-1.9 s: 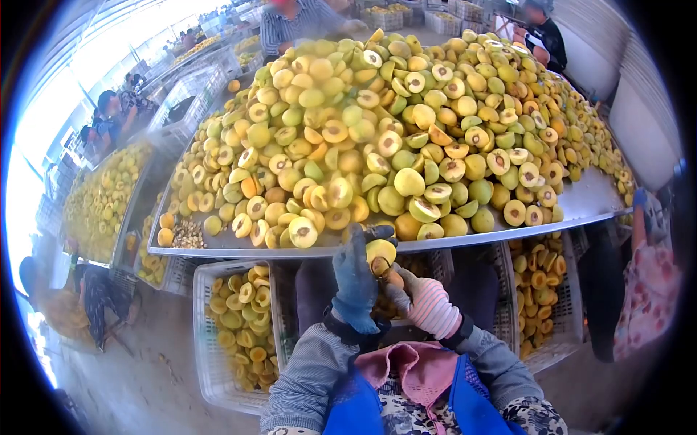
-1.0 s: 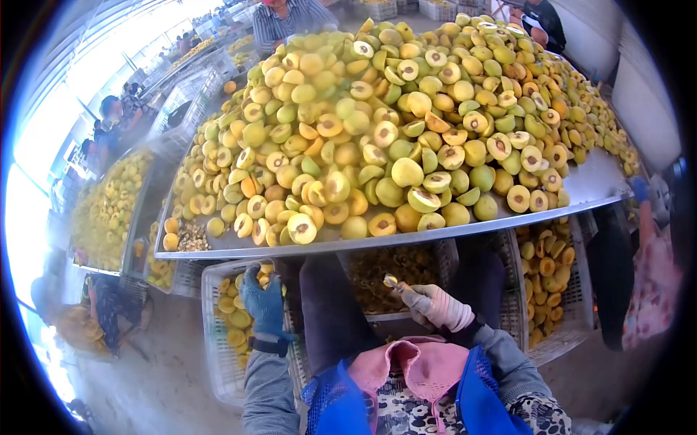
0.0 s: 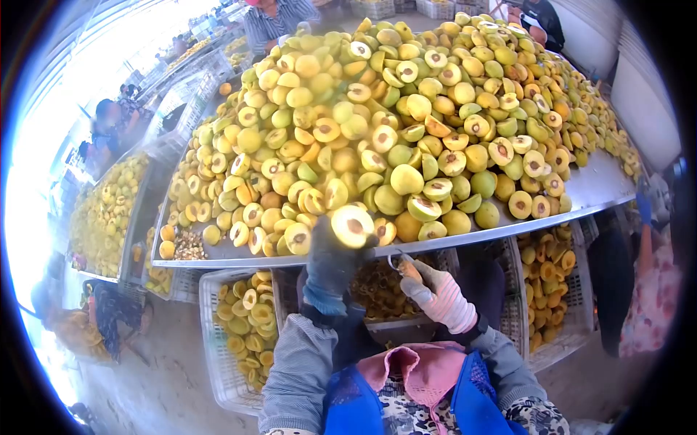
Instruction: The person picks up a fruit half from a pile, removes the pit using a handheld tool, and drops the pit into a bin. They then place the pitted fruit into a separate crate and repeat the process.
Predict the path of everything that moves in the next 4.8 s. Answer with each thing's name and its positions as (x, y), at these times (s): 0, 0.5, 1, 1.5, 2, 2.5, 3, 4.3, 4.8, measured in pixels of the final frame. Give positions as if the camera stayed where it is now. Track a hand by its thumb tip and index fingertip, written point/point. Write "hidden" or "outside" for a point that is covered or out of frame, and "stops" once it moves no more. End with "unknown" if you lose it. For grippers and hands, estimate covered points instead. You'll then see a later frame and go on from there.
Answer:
wooden-handled pitting tool: (406, 268) (401, 276) (406, 284) (409, 287) (405, 300) (394, 307) (391, 315) (374, 271) (382, 284)
yellow peach half: (352, 225) (385, 264) (392, 272) (391, 279) (394, 286) (390, 291) (391, 303) hidden hidden
yellow peach half: (297, 238) (297, 238) (297, 238) (297, 238) (297, 238) (297, 238) (297, 238) (338, 257) (360, 270)
left hand: (376, 243)/(356, 213) (389, 258)/(385, 240) (388, 268)/(387, 248) (380, 266)/(393, 253) (386, 281)/(393, 263) (379, 254)/(405, 271) (401, 275)/(412, 281) (330, 242)/(332, 229) (339, 253)/(362, 246)
right hand: (403, 284)/(403, 262) (396, 291)/(407, 262) (402, 300)/(405, 275) (405, 303)/(411, 284) (401, 317)/(400, 310) (397, 317)/(386, 328) (390, 327)/(381, 328) (370, 288)/(375, 258) (377, 298)/(376, 278)

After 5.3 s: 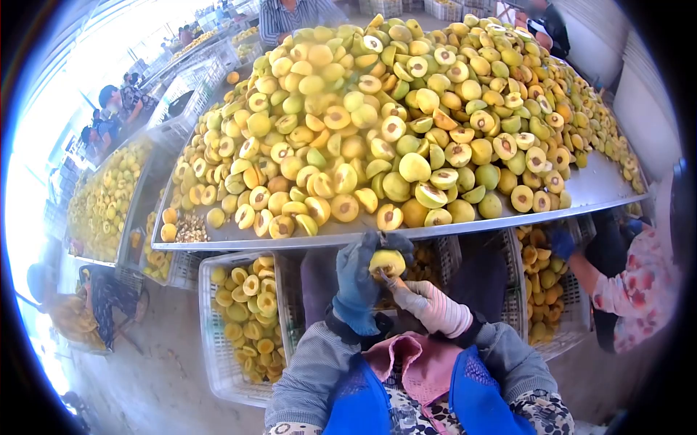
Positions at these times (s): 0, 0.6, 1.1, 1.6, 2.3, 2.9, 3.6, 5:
wooden-handled pitting tool: (395, 283) (420, 262) (378, 251) (393, 257) (396, 280) (420, 264) (371, 253) (376, 296)
yellow peach half: (281, 226) (281, 226) (291, 218) (370, 246) (387, 262) hidden hidden hidden
yellow peach half: (262, 222) (262, 222) (262, 222) (262, 222) (262, 222) (262, 222) (339, 238) (348, 271)
left hand: (384, 244)/(388, 236) (272, 241)/(253, 234) (287, 214)/(287, 208) (376, 243)/(367, 223) (374, 242)/(395, 239) (252, 237)/(228, 231) (346, 231)/(335, 213) (337, 253)/(361, 249)
right hand: (393, 294)/(385, 304) (416, 272)/(418, 273) (377, 267)/(377, 247) (388, 274)/(393, 245) (390, 290)/(383, 294) (417, 273)/(424, 259) (369, 269)/(371, 240) (388, 302)/(379, 316)

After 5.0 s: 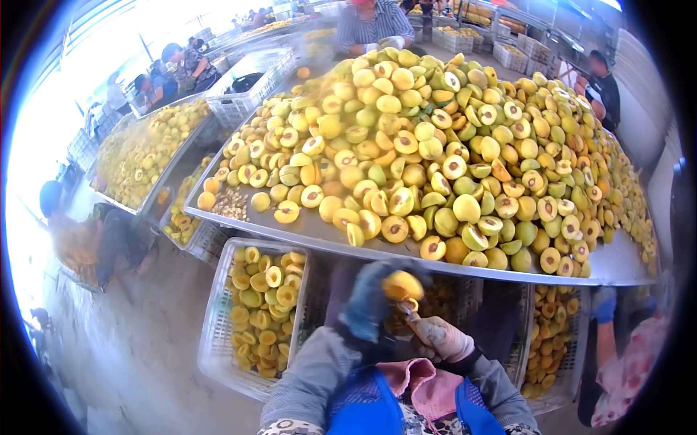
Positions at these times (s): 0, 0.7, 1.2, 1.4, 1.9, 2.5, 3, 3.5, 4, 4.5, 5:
wooden-handled pitting tool: (412, 316) (429, 299) (426, 279) (437, 286) (436, 297) (444, 305) (452, 287) (428, 298) (432, 313) (431, 316) (440, 312)
yellow peach half: (331, 208) (324, 214) (404, 259) (420, 270) (426, 280) (431, 299) (440, 271) (431, 279) (436, 292) (304, 262) hidden
yellow peach half: (355, 234) (355, 234) (355, 234) (355, 234) (355, 234) (355, 234) (355, 234) (355, 234) (355, 234) (355, 234) (382, 244)
left hand: (398, 268)/(418, 270) (330, 226)/(324, 201) (406, 263)/(411, 242) (427, 274)/(419, 248) (422, 275)/(425, 257) (433, 281)/(437, 272) (430, 276)/(433, 258) (426, 262)/(434, 259) (430, 271)/(448, 273) (307, 254)/(292, 242) (369, 242)/(355, 223)
right hand: (423, 324)/(408, 336) (425, 305)/(428, 295) (424, 294)/(428, 267) (434, 298)/(438, 277) (431, 311)/(445, 278) (445, 317)/(443, 292) (451, 297)/(447, 294) (428, 304)/(416, 307) (429, 319)/(423, 327) (428, 322)/(434, 315) (437, 322)/(444, 307)

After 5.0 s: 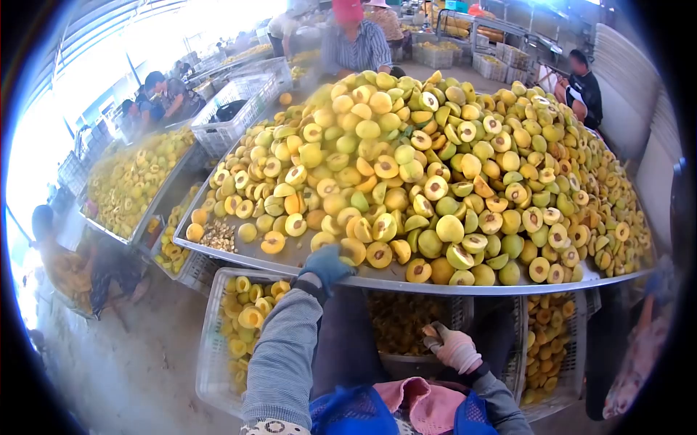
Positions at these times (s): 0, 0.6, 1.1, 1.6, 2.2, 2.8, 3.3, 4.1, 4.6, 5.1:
wooden-handled pitting tool: (430, 332) (434, 303) (435, 315) (432, 325) (420, 338) (430, 328) (432, 306) (434, 314) (432, 329) (439, 330)
yellow peach half: (365, 273) (412, 287) (427, 303) (431, 311) (383, 310) hidden hidden hidden hidden hidden
yellow peach half: (352, 251) (352, 251) (352, 251) (352, 251) (352, 251) (376, 266) (404, 283) (427, 302) (438, 314) hidden
left hand: (354, 269)/(340, 251) (413, 281)/(415, 266) (430, 295)/(431, 279) (427, 295)/(436, 291) (378, 293)/(393, 293) (366, 260)/(350, 242) (409, 280)/(403, 261) (438, 301)/(428, 278) (440, 298)/(451, 296) (298, 291)/(285, 280)
right hand: (427, 342)/(434, 326) (430, 318)/(435, 292) (429, 329)/(432, 308) (423, 338)/(422, 321) (424, 347)/(410, 355) (424, 337)/(428, 323) (430, 320)/(435, 294) (432, 322)/(424, 320) (431, 336)/(423, 340) (434, 334)/(439, 332)

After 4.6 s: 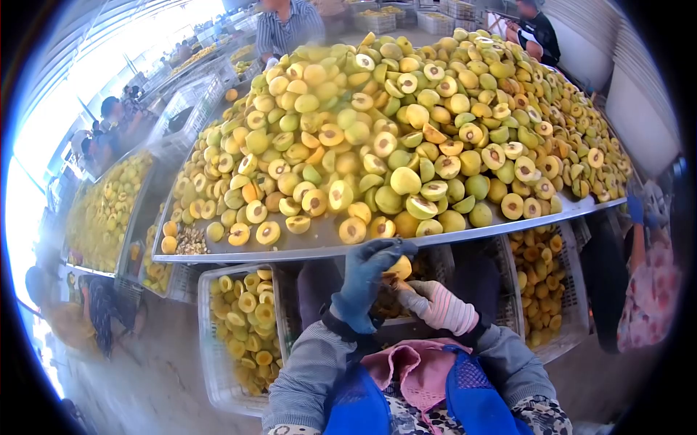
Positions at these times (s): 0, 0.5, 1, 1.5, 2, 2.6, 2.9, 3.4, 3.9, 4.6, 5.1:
wooden-handled pitting tool: (400, 285) (417, 286) (409, 264) (401, 261) (401, 281) (410, 288) (399, 277) (388, 250) (388, 271) (417, 296) (408, 275)
yellow peach half: (352, 231) (352, 231) (355, 221) (382, 246) (391, 263) hidden hidden hidden hidden hidden hidden
yellow peach half: (297, 224) (297, 224) (297, 224) (297, 224) (297, 224) (297, 224) (314, 225) (369, 238) (376, 250) (265, 276) hidden
left hand: (395, 250)/(409, 246) (267, 274)/(253, 267) (361, 218)/(352, 213) (376, 237)/(374, 223) (389, 253)/(389, 240) (280, 252)/(255, 232) (325, 228)/(310, 212) (381, 239)/(368, 217) (356, 230)/(378, 231) (272, 275)/(256, 261) (350, 230)/(347, 210)
right hand: (399, 293)/(395, 298) (412, 290)/(418, 288) (407, 272)/(408, 258) (400, 271)/(403, 250) (400, 283)/(389, 295) (407, 294)/(409, 282) (397, 284)/(398, 270) (387, 264)/(395, 238) (387, 278)/(381, 274) (414, 298)/(422, 293) (405, 283)/(408, 269)

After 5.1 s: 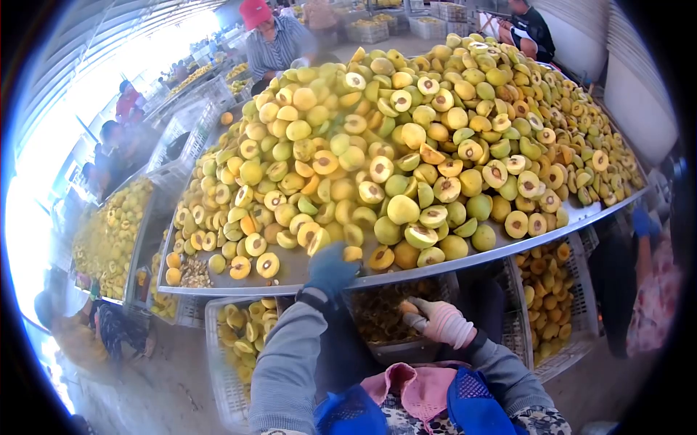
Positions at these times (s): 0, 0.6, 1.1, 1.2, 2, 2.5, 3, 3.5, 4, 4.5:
wooden-handled pitting tool: (408, 308) (396, 298) (418, 291) (418, 291) (406, 315) (405, 330) (392, 342) (412, 319) (413, 313) (401, 291)
yellow peach half: (352, 253) (369, 295) (395, 304) (393, 303) (389, 306) (395, 318) (374, 331) hidden hidden hidden
yellow peach half: (381, 258) (381, 258) (381, 258) (381, 258) (381, 258) (381, 258) (381, 258) (381, 258) (380, 260) (358, 262)
left hand: (348, 263)/(345, 243) (375, 287)/(370, 269) (387, 298)/(397, 281) (396, 297)/(394, 275) (363, 282)/(395, 283) (391, 295)/(408, 298) (378, 307)/(390, 315) (275, 313)/(266, 307) (378, 264)/(381, 244) (357, 258)/(356, 246)
right hand: (405, 317)/(408, 301) (394, 314)/(399, 285) (405, 299)/(395, 298) (400, 306)/(396, 290) (399, 331)/(411, 296) (399, 340)/(389, 339) (380, 353)/(375, 358) (409, 328)/(413, 315) (412, 326)/(417, 305) (400, 306)/(400, 277)

